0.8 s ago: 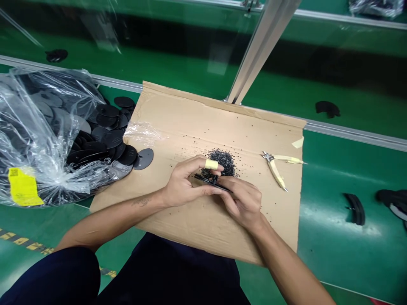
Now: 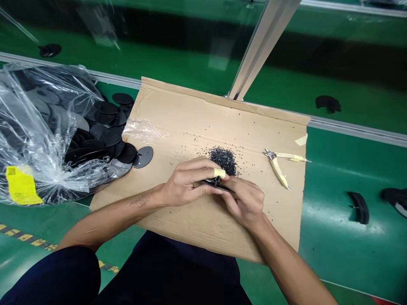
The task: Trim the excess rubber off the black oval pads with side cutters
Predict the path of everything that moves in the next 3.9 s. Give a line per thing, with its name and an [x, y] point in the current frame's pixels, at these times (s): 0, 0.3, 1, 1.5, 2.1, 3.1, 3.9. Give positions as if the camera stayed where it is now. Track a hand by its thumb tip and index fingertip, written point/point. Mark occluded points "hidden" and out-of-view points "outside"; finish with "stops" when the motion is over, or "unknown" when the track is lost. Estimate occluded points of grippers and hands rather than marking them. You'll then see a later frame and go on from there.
stack of black oval pads: [216, 185] [217, 184] [207, 170] [206, 162] [208, 156] [213, 169] [217, 165]
yellow-handled side cutters: [279, 161] [279, 161] [279, 161] [276, 160] [246, 155] [241, 173] [257, 171]
left hand: [224, 191]/[229, 178] [224, 189]/[230, 180] [221, 177]/[221, 164] [213, 163]/[214, 155] [213, 155]/[214, 144] [217, 173]/[219, 162] [216, 166]/[219, 155]
right hand: [219, 186]/[214, 182] [217, 186]/[214, 183] [241, 177]/[249, 157] [274, 167]/[283, 154] [246, 155]/[240, 151] [233, 175]/[232, 160] [241, 170]/[245, 156]

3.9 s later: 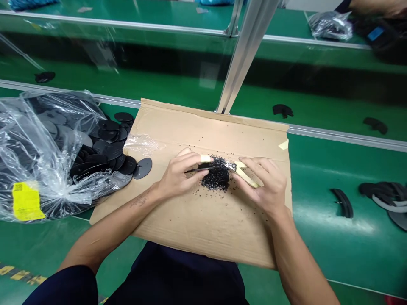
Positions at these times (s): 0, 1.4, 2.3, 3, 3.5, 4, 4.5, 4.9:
stack of black oval pads: [210, 170] [216, 177] [216, 179] [216, 178] stops
yellow-handled side cutters: [242, 171] [237, 176] [235, 179] [237, 174] [245, 176] [249, 173] [250, 166] [248, 166]
left hand: [209, 171]/[211, 161] [212, 179]/[217, 171] [212, 181]/[217, 174] [214, 183]/[220, 172] [215, 174]/[210, 170] [199, 152]/[207, 170] [210, 170]/[213, 173] [210, 171]/[211, 175]
right hand: [232, 173]/[234, 161] [233, 173]/[228, 164] [233, 171]/[230, 169] [237, 168]/[233, 166] [227, 175]/[232, 172] [228, 174]/[234, 173] stops

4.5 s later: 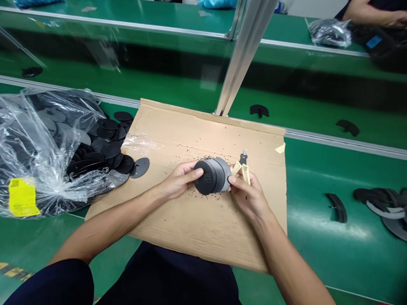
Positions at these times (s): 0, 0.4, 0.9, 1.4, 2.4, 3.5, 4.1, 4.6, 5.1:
stack of black oval pads: [212, 175] [203, 173] [201, 173] [218, 183] [172, 90] [197, 101] stops
yellow-handled side cutters: [243, 167] [242, 168] [237, 177] [237, 182] [263, 156] [284, 154] [303, 159] [311, 162] [314, 163]
left hand: [205, 170]/[209, 173] [205, 172]/[207, 175] [207, 173]/[202, 180] [202, 161]/[213, 168] [183, 84]/[181, 86] [246, 143]/[243, 149] [273, 135]/[265, 147] [259, 167]/[260, 165] [272, 162]/[268, 153]
right hand: [226, 175]/[229, 174] [227, 178]/[228, 176] [217, 183]/[219, 172] [221, 177]/[226, 174] [257, 155]/[258, 150] [277, 148]/[274, 148] [300, 150]/[291, 150] [313, 154]/[299, 152] [317, 156]/[300, 153]

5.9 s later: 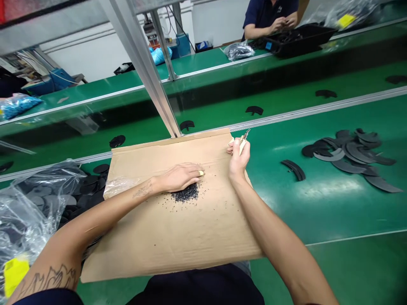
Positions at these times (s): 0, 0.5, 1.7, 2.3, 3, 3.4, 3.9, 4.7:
left hand: [200, 179]/[204, 175] [195, 178]/[201, 172] [208, 181]/[211, 171] [209, 189]/[209, 180] [200, 200]/[200, 186] [199, 192]/[198, 181] [226, 221]/[227, 199] [223, 258]/[225, 210]

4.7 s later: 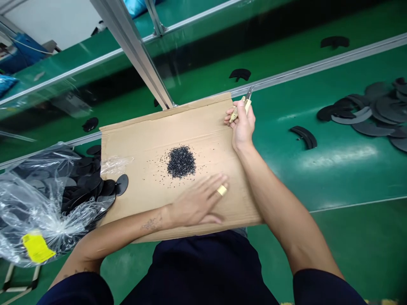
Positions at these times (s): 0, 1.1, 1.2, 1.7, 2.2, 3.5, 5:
left hand: [224, 226]/[226, 183] [240, 191]/[224, 153] [238, 186]/[221, 151] [225, 221]/[230, 181] [211, 224]/[224, 186] [217, 224]/[226, 185] [153, 133]/[178, 126]

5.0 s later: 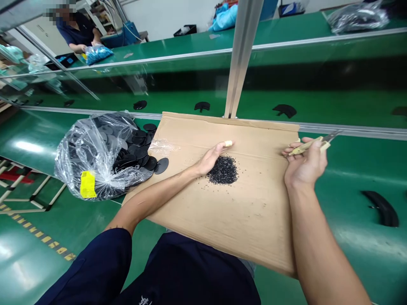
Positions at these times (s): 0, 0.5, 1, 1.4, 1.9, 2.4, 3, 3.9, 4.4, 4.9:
yellow-handled side cutters: [317, 144] [316, 144] [319, 144] [313, 144] [313, 144] [314, 144] [304, 143] [296, 144] [243, 160] [232, 164]
left hand: [217, 139]/[234, 140] [223, 137]/[241, 145] [233, 134]/[244, 161] [183, 164]/[205, 161] [235, 164]/[238, 143] [232, 181]/[234, 154] [223, 141]/[240, 147] [203, 129]/[236, 135] [212, 128]/[249, 137] [214, 125]/[245, 133]
right hand: [319, 131]/[306, 139] [319, 132]/[305, 139] [320, 131]/[308, 139] [315, 134]/[302, 138] [316, 138]/[303, 140] [314, 137]/[305, 140] [307, 132]/[292, 140] [296, 135]/[284, 141] [242, 157]/[231, 162] [242, 158]/[227, 166]

